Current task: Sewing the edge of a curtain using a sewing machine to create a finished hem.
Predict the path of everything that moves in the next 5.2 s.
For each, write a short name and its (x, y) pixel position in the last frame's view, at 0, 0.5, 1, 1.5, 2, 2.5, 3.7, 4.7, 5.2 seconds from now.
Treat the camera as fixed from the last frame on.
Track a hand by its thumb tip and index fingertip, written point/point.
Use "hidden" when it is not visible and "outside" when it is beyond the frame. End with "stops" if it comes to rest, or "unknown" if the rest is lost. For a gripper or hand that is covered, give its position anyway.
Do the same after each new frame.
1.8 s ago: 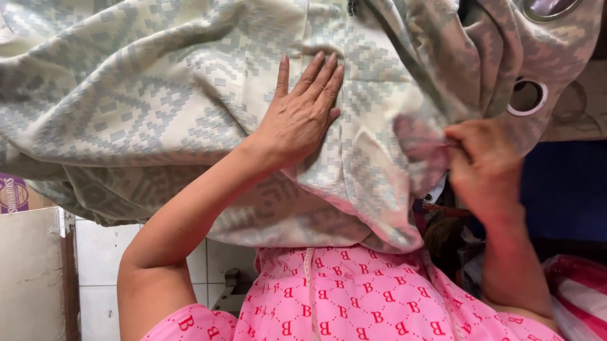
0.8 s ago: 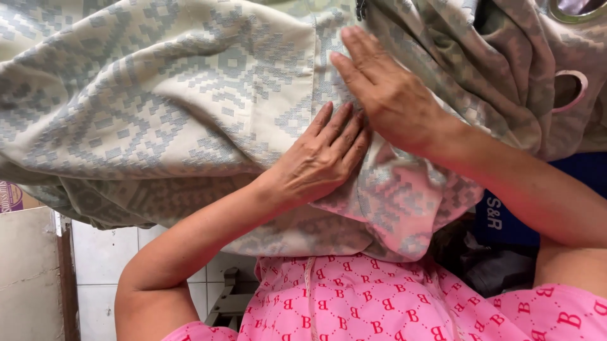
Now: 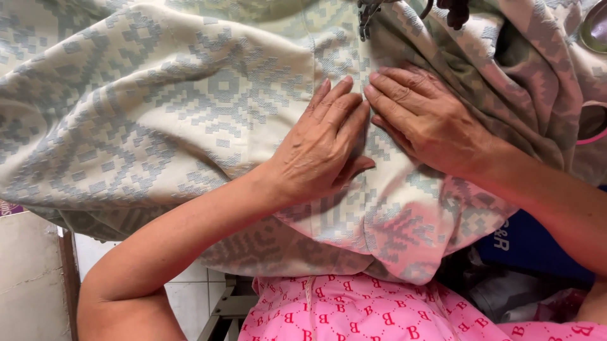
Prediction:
pale green patterned curtain with grommets: (270, 118) (273, 111) (268, 109) (262, 99) (257, 95) (265, 108) (251, 97) (265, 153) (260, 162)
left hand: (378, 160)/(368, 104) (374, 159)/(367, 116) (373, 143)/(367, 99) (373, 122)/(368, 78) (371, 106)/(370, 77) (367, 146)/(369, 113) (366, 122)/(368, 89) (372, 190)/(374, 127) (362, 191)/(384, 163)
right hand: (374, 116)/(367, 90) (376, 118)/(365, 101) (374, 100)/(366, 84) (378, 80)/(368, 62) (379, 69)/(368, 60) (379, 112)/(368, 96) (391, 90)/(373, 71) (428, 167)/(401, 131) (414, 168)/(404, 151)

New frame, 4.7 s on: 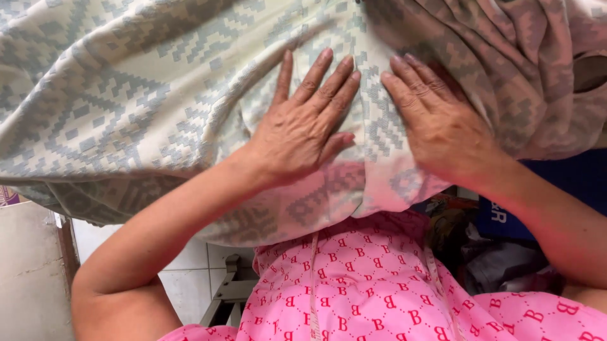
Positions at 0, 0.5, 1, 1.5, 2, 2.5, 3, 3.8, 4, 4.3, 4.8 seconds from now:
pale green patterned curtain with grommets: (251, 102) (246, 109) (262, 90) (263, 67) (266, 68) (257, 78) (250, 85) (255, 105) (255, 101) (259, 98) (231, 81)
left hand: (359, 134)/(360, 72) (349, 135)/(370, 103) (364, 100)/(353, 112) (364, 105)/(362, 72) (364, 100)/(363, 69) (361, 102)/(361, 70) (360, 108)/(362, 75) (348, 148)/(354, 102) (349, 148)/(354, 106) (350, 145)/(356, 104) (340, 107)/(340, 61)
right hand: (415, 110)/(387, 73) (401, 111)/(390, 91) (363, 59)/(351, 34) (378, 68)/(361, 44) (378, 67)/(363, 44) (378, 65)/(365, 44) (379, 70)/(364, 56) (368, 105)/(358, 81) (366, 110)/(357, 87) (369, 107)/(359, 85) (363, 59)/(344, 41)

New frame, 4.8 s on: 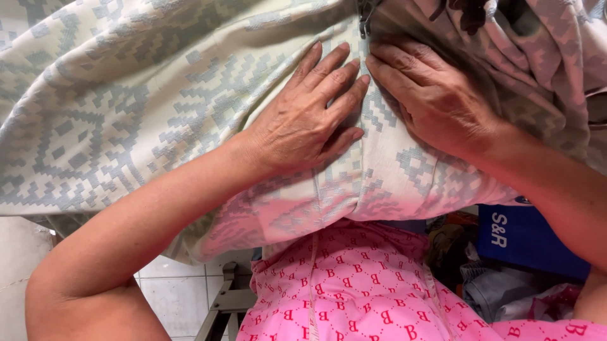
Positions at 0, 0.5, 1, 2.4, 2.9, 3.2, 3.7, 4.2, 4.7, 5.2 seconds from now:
pale green patterned curtain with grommets: (249, 99) (232, 109) (290, 146) (261, 152) (265, 125) (273, 112) (273, 102) (264, 99) (254, 92) (246, 90)
left hand: (364, 132)/(368, 84) (358, 123)/(362, 82) (255, 159)/(204, 123) (338, 105)/(367, 80) (380, 143)/(373, 78) (380, 142)/(378, 88) (374, 133)/(377, 96) (370, 117)/(375, 78) (372, 102)/(375, 63) (370, 100)/(375, 51)
right hand: (390, 80)/(371, 61) (397, 74)/(376, 51) (434, 247)/(429, 237) outside (388, 90)/(367, 60) (399, 93)/(378, 68) (387, 94)/(375, 78) (388, 79)/(374, 60) (388, 61)/(374, 44) (387, 54)/(376, 43)

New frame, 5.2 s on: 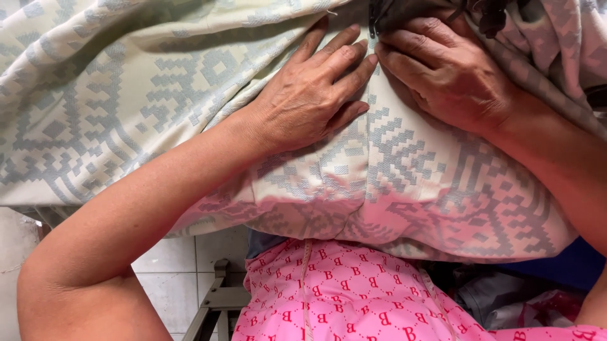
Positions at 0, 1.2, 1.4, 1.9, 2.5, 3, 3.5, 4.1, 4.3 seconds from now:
pale green patterned curtain with grommets: (242, 90) (255, 86) (249, 85) (241, 82) (271, 132) (267, 124) (267, 113) (258, 101) (254, 97)
left hand: (369, 106)/(376, 56) (372, 118)/(380, 85) (370, 105)/(376, 71) (373, 97)/(379, 61) (393, 166)/(380, 95) (375, 165)/(384, 113) (372, 157)/(382, 112) (373, 128)/(381, 85) (373, 120)/(379, 78)
right hand: (387, 60)/(377, 48) (395, 89)/(380, 70) (399, 71)/(378, 54) (402, 61)/(384, 49) (374, 151)/(370, 86) (399, 136)/(389, 105) (396, 128)/(386, 103) (404, 100)/(387, 75) (406, 91)/(388, 65)

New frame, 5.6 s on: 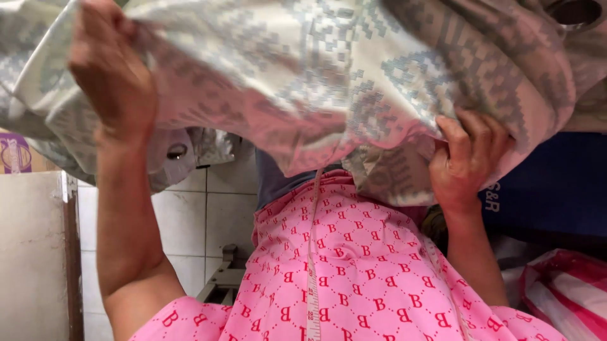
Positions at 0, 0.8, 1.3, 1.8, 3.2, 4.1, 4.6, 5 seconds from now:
pale green patterned curtain with grommets: (303, 71) (300, 95) (264, 96) (254, 90) (272, 41) (266, 44) (267, 40) (274, 50)
left hand: (114, 29)/(121, 31) (205, 43)/(221, 27) (369, 93)/(365, 38) (358, 111)/(369, 59) (360, 75)/(359, 32) (366, 62)/(363, 15) (359, 35)/(362, 22) (375, 92)/(365, 30)
right hand: (460, 128)/(440, 120) (363, 203)/(358, 189) (406, 187)/(410, 154) (396, 204)/(401, 195) (379, 35)/(365, 11) (391, 10)/outside (378, 11)/(372, 4) (372, 25)/(363, 10)

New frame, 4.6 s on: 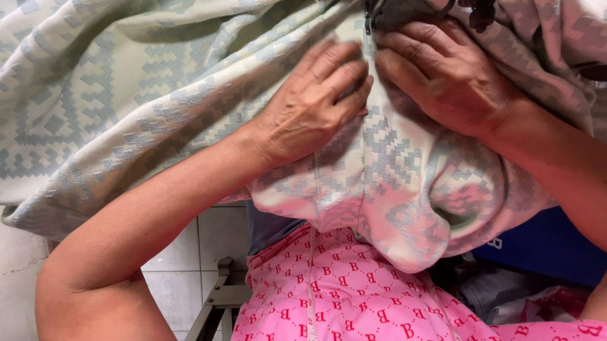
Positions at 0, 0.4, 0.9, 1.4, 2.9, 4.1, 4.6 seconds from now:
pale green patterned curtain with grommets: (256, 99) (266, 114) (265, 108) (266, 99) (254, 131) (264, 109) (257, 105)
left hand: (366, 92)/(369, 80) (387, 160)/(373, 87) (382, 163)/(373, 95) (380, 153)/(375, 90) (358, 141)/(365, 96) (365, 140)/(375, 104) (364, 122)/(376, 83)
right hand: (387, 63)/(380, 55) (381, 83)/(371, 66) (389, 93)/(378, 69) (396, 82)/(378, 57) (405, 131)/(383, 102) (398, 93)/(380, 64) (401, 70)/(380, 44)

